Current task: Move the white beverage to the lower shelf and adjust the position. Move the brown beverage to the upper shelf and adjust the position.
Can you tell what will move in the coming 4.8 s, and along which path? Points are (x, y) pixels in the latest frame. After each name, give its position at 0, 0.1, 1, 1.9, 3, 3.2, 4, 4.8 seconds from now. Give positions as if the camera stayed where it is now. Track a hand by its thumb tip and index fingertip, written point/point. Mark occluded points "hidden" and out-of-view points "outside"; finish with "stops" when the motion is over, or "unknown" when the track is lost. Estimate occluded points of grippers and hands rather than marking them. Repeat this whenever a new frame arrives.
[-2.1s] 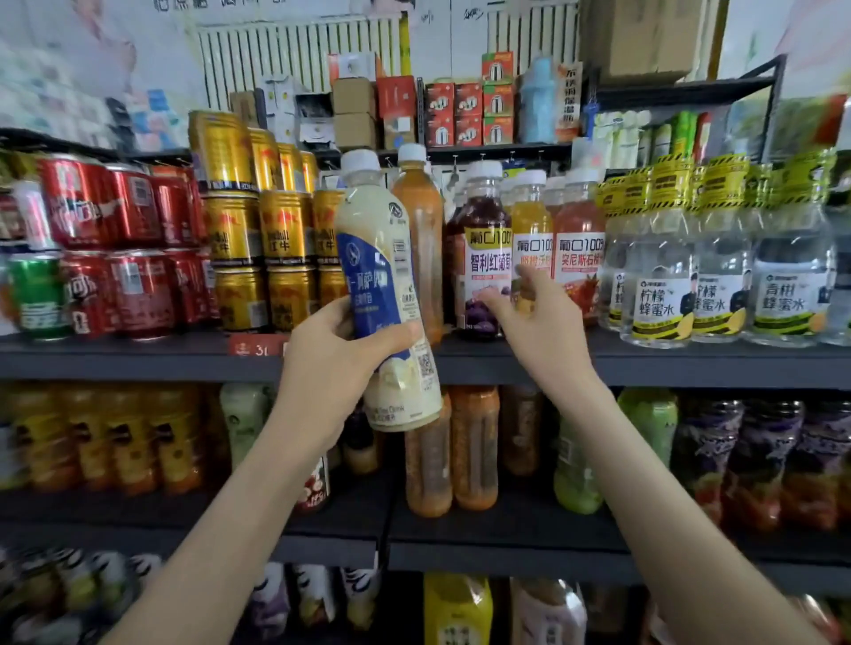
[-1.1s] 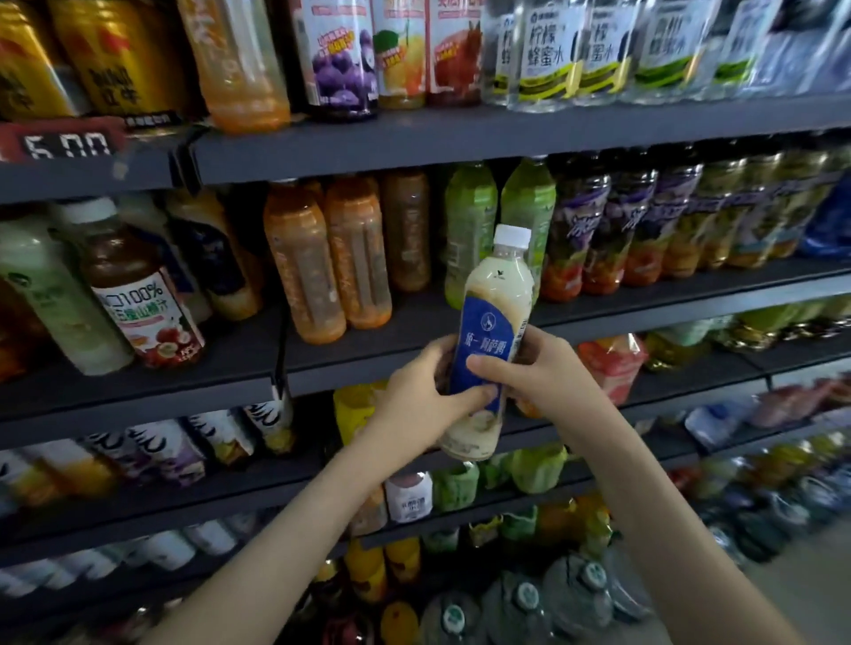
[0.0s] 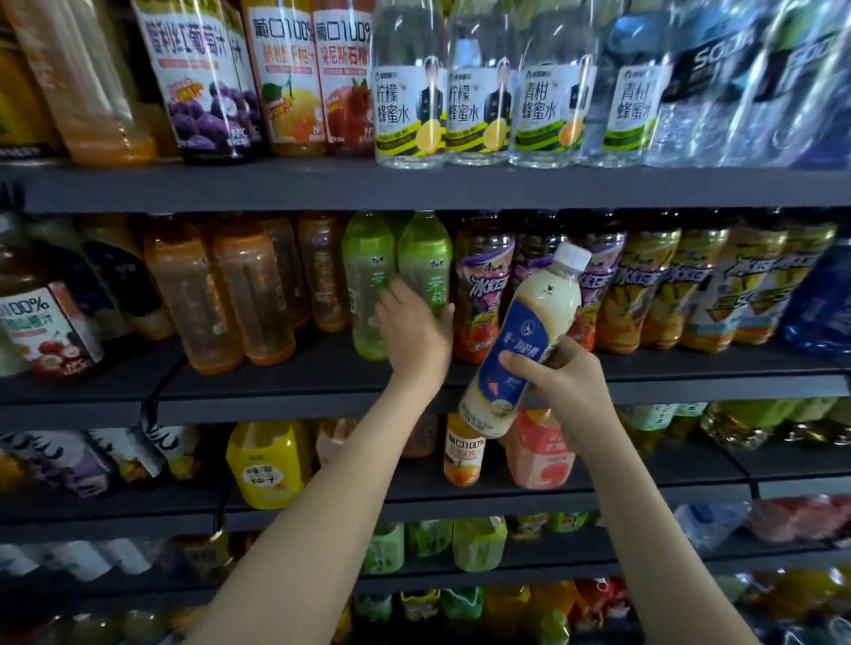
white milk tea bottle with blue label: (524, 343) (527, 339) (526, 331) (180, 370) (51, 301) (59, 293) (41, 279) (41, 279)
slim green tea bottle: (425, 273) (426, 274) (422, 284) (425, 304) stops
brown hawthorn juice bottle: (37, 306) (37, 306) (37, 306) (37, 301) outside outside (77, 307) (275, 80)
left hand: (448, 299)/(394, 276) (445, 299)/(394, 275) (440, 304)/(392, 279) (18, 347)/outside outside outside (0, 373)/outside (129, 128)/outside
right hand: (501, 353)/(518, 338) (503, 353)/(521, 336) (500, 342)/(520, 325) (154, 405)/(179, 373) (28, 310)/(60, 292) (48, 306)/(59, 287) outside/(9, 287) (132, 93)/(185, 45)

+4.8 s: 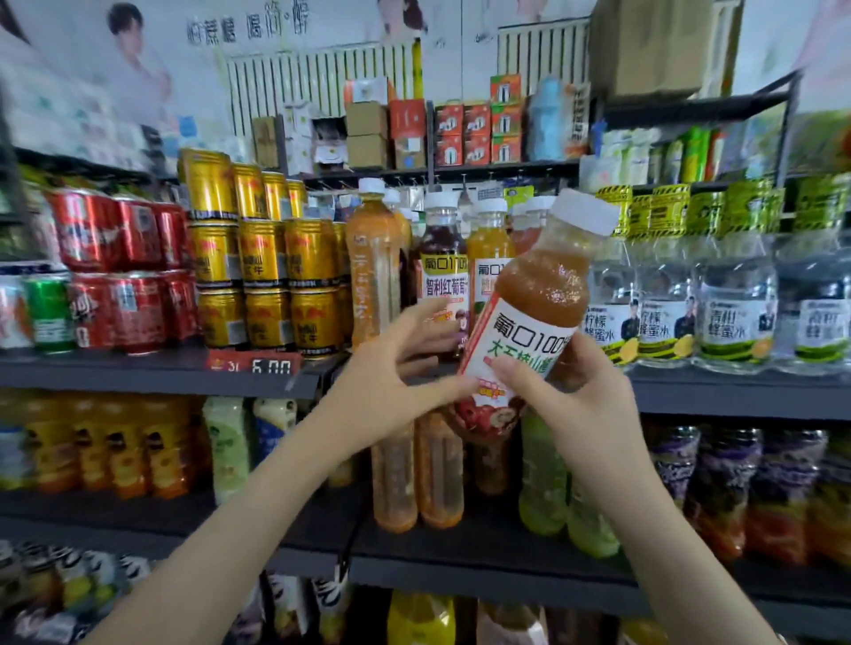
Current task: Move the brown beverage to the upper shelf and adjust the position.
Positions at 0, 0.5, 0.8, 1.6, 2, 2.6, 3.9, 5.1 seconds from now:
brown hawthorn juice bottle: (528, 323) (486, 292) (486, 294) (495, 318) (575, 393) (635, 475) (450, 287) (374, 274)
slim orange tea bottle: (375, 266) (377, 277) (377, 275) (334, 284) (411, 461) (499, 462) (465, 475) (465, 475)
yellow milk tea bottle with navy label: hidden hidden hidden (390, 267) (390, 267) (390, 267) (381, 266) (200, 248)
left hand: (481, 380)/(460, 294) (400, 298)/(359, 279) (399, 298)/(362, 285) (370, 326)/(344, 302) (436, 525)/(411, 479) (528, 498)/(481, 474) (401, 310)/(357, 250) (241, 304)/(142, 190)
right hand: (493, 363)/(515, 328) (458, 325)/(479, 302) (459, 321)/(478, 305) (473, 355)/(487, 327) (551, 434)/(560, 408) (609, 512)/(622, 478) (423, 314)/(448, 292) (352, 294)/(367, 280)

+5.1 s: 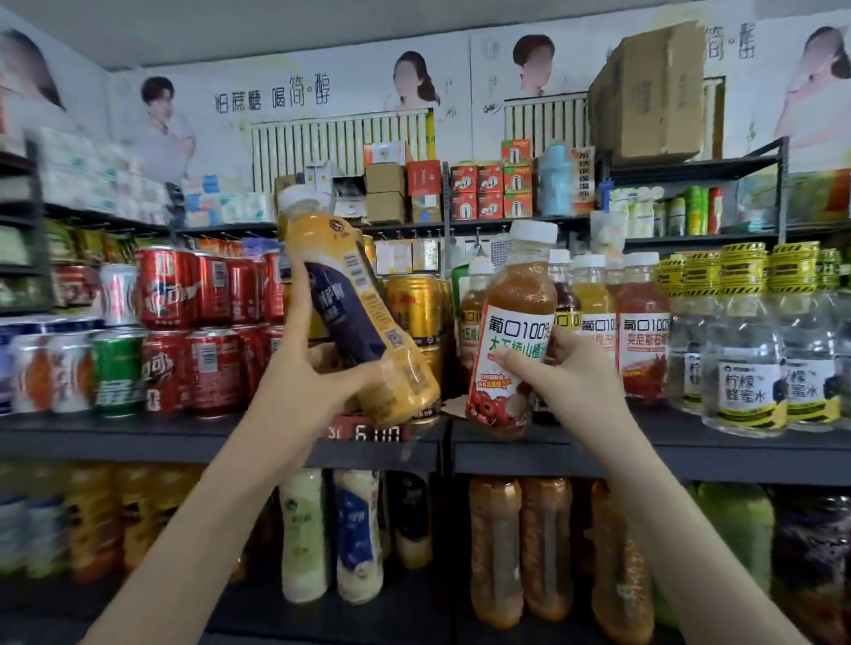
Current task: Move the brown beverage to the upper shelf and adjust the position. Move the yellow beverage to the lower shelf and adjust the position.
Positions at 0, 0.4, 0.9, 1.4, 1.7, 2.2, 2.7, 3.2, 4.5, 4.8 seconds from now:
brown hawthorn juice bottle: (512, 332) (469, 337) (467, 341) (467, 341) (467, 341) (467, 341) (466, 338) (480, 335) (440, 438) (440, 438)
yellow milk tea bottle with navy label: (356, 309) (290, 371) (378, 559) (418, 537) (398, 526) stops
left hand: (393, 368)/(301, 249) (322, 451)/(244, 318) outside/(332, 551) (336, 609)/(321, 525) (352, 596)/(350, 523) (337, 474)/(347, 433) (429, 380)/(434, 306) (429, 384)/(437, 312) outside outside
right hand: (494, 354)/(507, 340) (452, 352)/(461, 346) (343, 638)/(369, 587) (391, 578)/(426, 532) (390, 559)/(406, 517) (381, 483)/(382, 472) (453, 380)/(493, 339) (463, 373)/(494, 356) outside outside

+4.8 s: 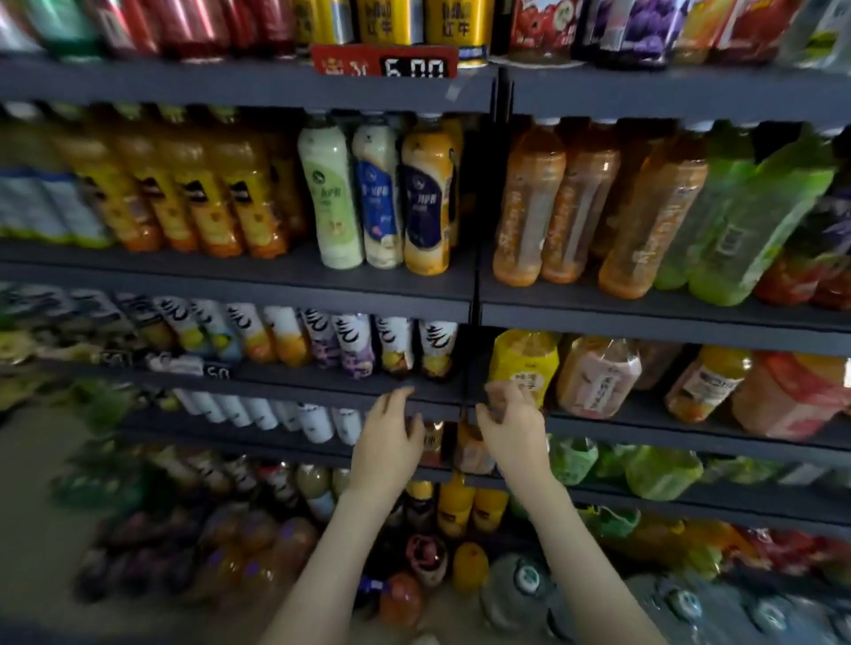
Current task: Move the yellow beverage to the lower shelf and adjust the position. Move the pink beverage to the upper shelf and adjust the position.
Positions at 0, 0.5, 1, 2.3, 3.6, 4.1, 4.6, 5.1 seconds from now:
large yellow honey pomelo bottle: (523, 368) (523, 368) (523, 368) (544, 546) (563, 509) (560, 513) (573, 519) (526, 469)
large pink bottle with white and lilac label: (524, 452) (524, 452) (524, 452) (524, 452) (524, 452) (530, 458) (522, 500) (459, 514)
left hand: (417, 410)/(412, 381) (388, 444)/(385, 419) (419, 431)/(419, 404) (545, 559)/(540, 527) (529, 470)/(519, 431) (527, 464)/(518, 431) (528, 509)/(506, 481) (469, 526)/(445, 489)
right hand: (482, 403)/(485, 384) (458, 452)/(476, 439) (486, 422)/(528, 414) (554, 534)/(543, 527) (560, 507)/(570, 495) (560, 521)/(574, 497) (570, 527)/(588, 505) (516, 476)/(548, 446)

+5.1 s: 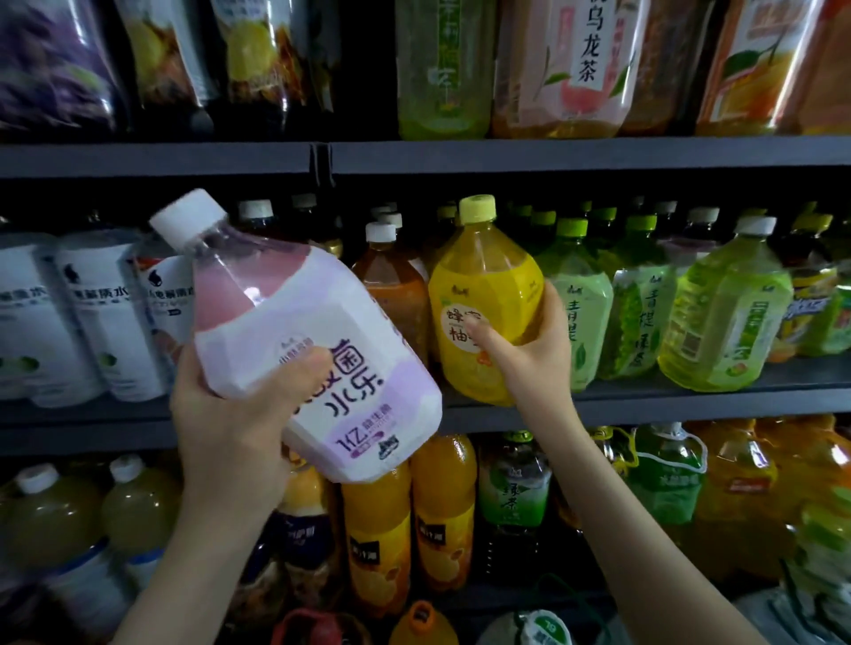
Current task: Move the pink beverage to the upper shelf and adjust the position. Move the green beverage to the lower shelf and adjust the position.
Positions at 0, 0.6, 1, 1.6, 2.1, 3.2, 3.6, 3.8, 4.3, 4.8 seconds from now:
large yellow honey pomelo bottle: (485, 306) (469, 317) (482, 307) stops
large pink bottle with white and lilac label: (308, 343) (338, 348) (449, 370) (802, 373) outside (735, 311) stops
large green tea bottle with white cap: (727, 310) (727, 310) (727, 310) (727, 310) (738, 319) (662, 371) (646, 407) (595, 416) (473, 443) (518, 399)
large orange tea bottle: (391, 295) (391, 295) (391, 295) (391, 295) (391, 295) (391, 295) (391, 295) (391, 295) (391, 295) (382, 323)
left hand: (338, 362)/(279, 320) (358, 358)/(313, 311) (466, 382)/(433, 327) outside/(781, 296) (806, 315)/(724, 247) (800, 367)/(666, 271) (748, 401)/(651, 305) (696, 420)/(595, 314) (437, 345)/(427, 315) (377, 345)/(333, 289)
right hand: (465, 317)/(519, 272) (478, 324)/(524, 278) (503, 328)/(534, 277) (817, 395)/(790, 349) outside (746, 329)/(746, 294) (808, 404)/(725, 305) (693, 456)/(616, 365) (504, 473)/(477, 421) (530, 413)/(519, 391)

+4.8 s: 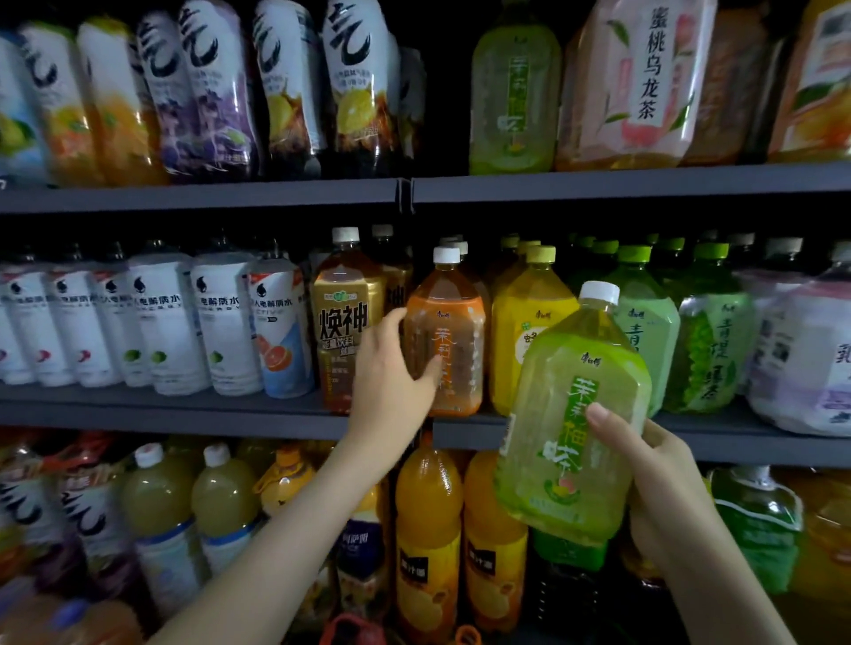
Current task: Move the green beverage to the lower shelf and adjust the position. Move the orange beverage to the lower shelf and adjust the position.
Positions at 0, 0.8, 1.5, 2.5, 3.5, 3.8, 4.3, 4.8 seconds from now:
large green tea bottle with white cap: (574, 419) (658, 438) (583, 296) (510, 84) stops
large orange tea bottle: (444, 336) (452, 330) (441, 293) (441, 293) (441, 293) (431, 294) (420, 300) outside
left hand: (439, 354)/(404, 302) (490, 357)/(412, 300) (527, 254)/(521, 196) (500, 69)/(463, 23) (352, 338)/(349, 328) (325, 364)/(321, 349) (358, 371)/(345, 333) outside/(663, 33)
right hand: (584, 418)/(575, 403) (672, 431)/(660, 423) (627, 273)/(578, 290) (525, 70)/(561, 34) (396, 353)/(493, 340) (387, 318)/(494, 319) (377, 334)/(494, 331) outside

